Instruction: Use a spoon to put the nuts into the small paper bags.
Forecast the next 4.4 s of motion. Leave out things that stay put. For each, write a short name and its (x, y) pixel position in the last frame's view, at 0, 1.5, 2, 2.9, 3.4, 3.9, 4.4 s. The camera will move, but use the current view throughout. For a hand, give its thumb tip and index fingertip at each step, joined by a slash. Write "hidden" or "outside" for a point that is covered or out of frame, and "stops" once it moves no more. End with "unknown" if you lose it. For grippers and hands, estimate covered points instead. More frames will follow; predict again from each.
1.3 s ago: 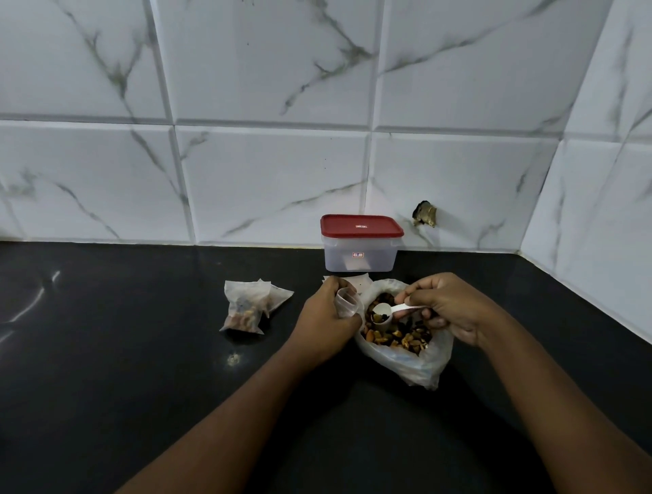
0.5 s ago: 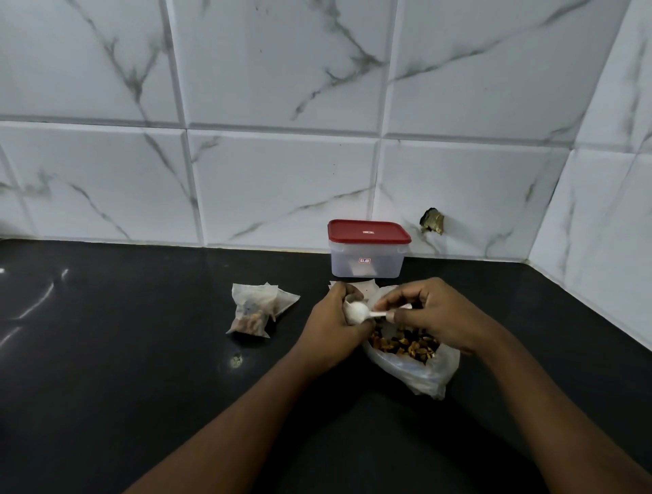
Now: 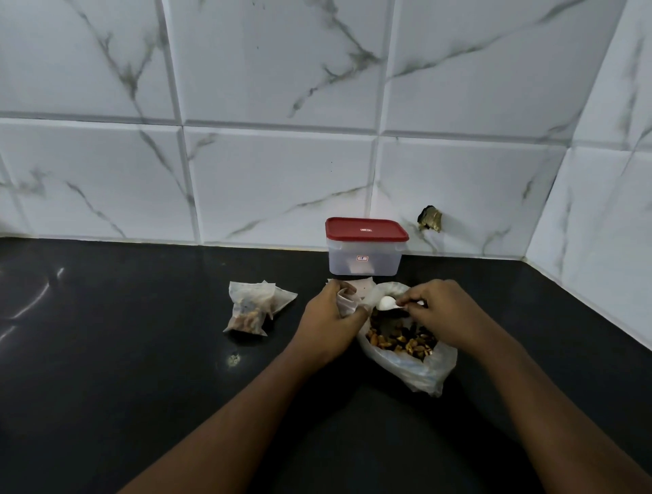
small white plastic spoon: (391, 305) (395, 323) (396, 310) (388, 313) (390, 324) (395, 313) (367, 299)
left hand: (367, 302)/(356, 287) (361, 316)/(360, 291) stops
right hand: (406, 305)/(393, 301) (407, 308)/(400, 317) (416, 304)/(405, 305) (404, 312)/(389, 312) (404, 314)/(392, 319) (413, 308)/(403, 310) (390, 303)/(378, 296)

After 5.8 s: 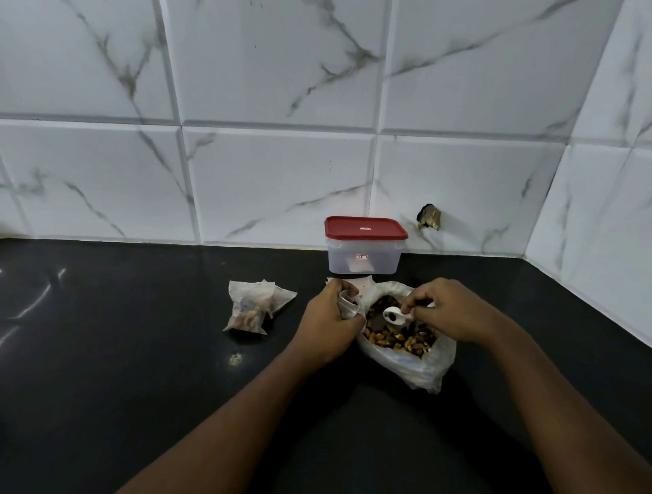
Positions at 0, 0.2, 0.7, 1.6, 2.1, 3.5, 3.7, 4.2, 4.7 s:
small white plastic spoon: (398, 316) (388, 324) (391, 304) (360, 309) (378, 308) (384, 320) (388, 322) stops
right hand: (412, 310)/(398, 311) (403, 314)/(391, 318) (410, 301)/(400, 300) (381, 313)/(369, 308) (394, 314)/(381, 310) (398, 313)/(388, 315) (404, 313)/(395, 316) stops

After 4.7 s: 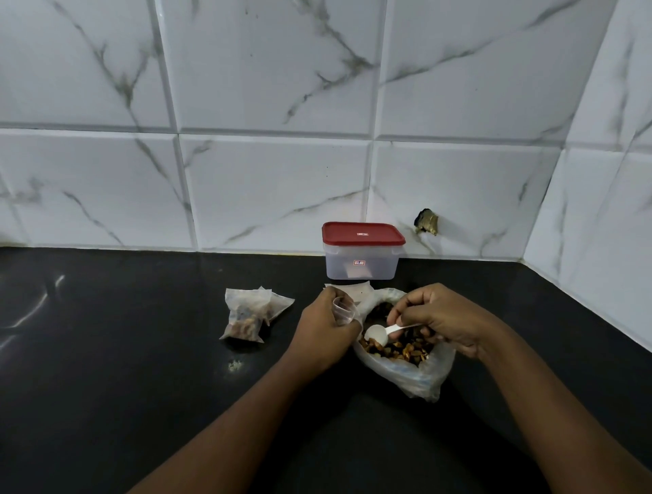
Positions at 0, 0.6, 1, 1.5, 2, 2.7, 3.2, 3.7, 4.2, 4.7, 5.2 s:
small white plastic spoon: (384, 332) (387, 304) (351, 311) (380, 338) (387, 330) (393, 327) (389, 322) (385, 328) (392, 319) (365, 301) (350, 313)
right hand: (399, 321)/(391, 325) (407, 302)/(396, 300) (374, 313)/(363, 310) (402, 330)/(386, 331) (404, 326)/(392, 327) (405, 315)/(395, 320) (406, 311)/(396, 315) (399, 318)/(391, 324) (409, 312)/(398, 314) (383, 299)/(374, 297) (376, 313)/(359, 308)

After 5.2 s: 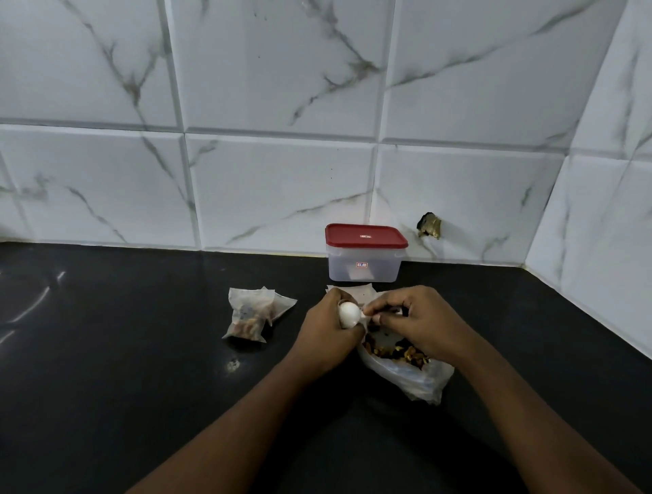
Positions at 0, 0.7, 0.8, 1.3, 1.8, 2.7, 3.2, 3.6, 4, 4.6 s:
small white plastic spoon: (354, 315) (395, 339) stops
small translucent bag with nuts: (351, 322) (334, 319) (338, 317) (339, 312) (334, 331) (336, 331) (338, 330) (338, 329) (361, 306) (358, 304)
left hand: (361, 325)/(356, 308) (333, 265)/(347, 301) (332, 261)/(353, 297) (293, 265)/(340, 291) (290, 263)/(333, 293) (289, 263)/(334, 295) (289, 262)/(334, 294) (297, 260)/(341, 296) (363, 296)/(366, 306) (357, 293)/(361, 294)
right hand: (379, 315)/(362, 310) (407, 325)/(396, 328) (382, 305)/(375, 304) (353, 307)/(346, 310) (351, 319)/(350, 329) (357, 319)/(348, 325) (360, 317)/(348, 322) (360, 315)/(346, 319) (386, 294)/(378, 281) (367, 294)/(367, 295)

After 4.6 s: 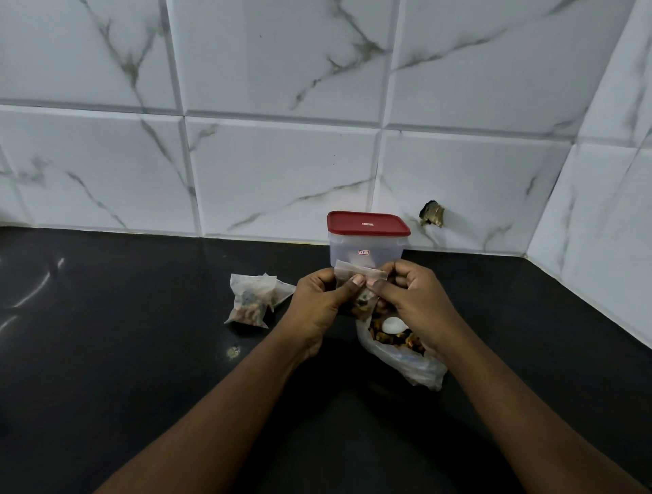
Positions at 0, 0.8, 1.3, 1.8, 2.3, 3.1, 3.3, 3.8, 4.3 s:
small translucent bag with nuts: (361, 290) (362, 289) (366, 293) (369, 299) (372, 300) (366, 301) stops
left hand: (360, 280)/(363, 281) (356, 272)/(361, 275) (363, 277)/(368, 280) (361, 277)/(367, 281) (354, 276)/(359, 283) (357, 280)/(364, 282) (358, 277)/(366, 282) (349, 270)/(354, 282) (345, 271)/(355, 285)

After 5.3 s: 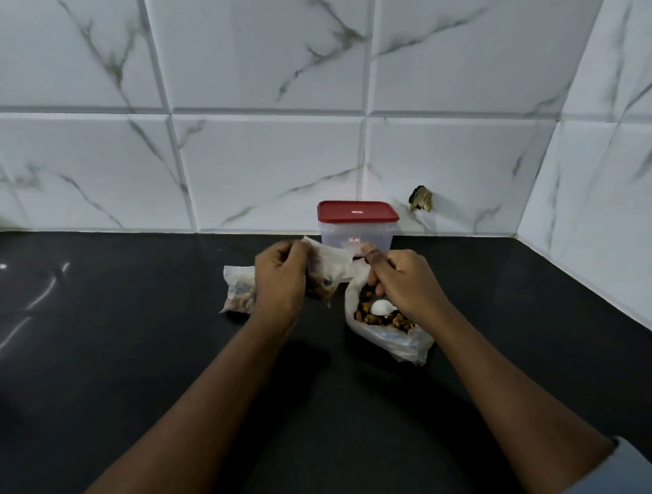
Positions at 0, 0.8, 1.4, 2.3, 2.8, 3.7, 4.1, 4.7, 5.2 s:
small translucent bag with nuts: (326, 269) (231, 299) (225, 300) stops
empty small translucent bag: (356, 269) (356, 269) (356, 269) (340, 270) (335, 271) (350, 257) (354, 265) (356, 266) (361, 266)
left hand: (306, 245)/(313, 265) (212, 283)/(219, 291) (332, 267)/(336, 247) (345, 288)/(340, 271) (339, 286)/(334, 283) (363, 256)/(352, 237) (359, 255)/(356, 239) (361, 258)/(357, 249) (357, 254)/(361, 251)
right hand: (367, 244)/(371, 284) (364, 267)/(372, 292) (361, 269)/(376, 295) (358, 270)/(371, 293) (355, 272)/(368, 296) (365, 266)/(354, 244) (369, 258)/(357, 248) (368, 264)/(365, 252) (380, 265)/(366, 261)

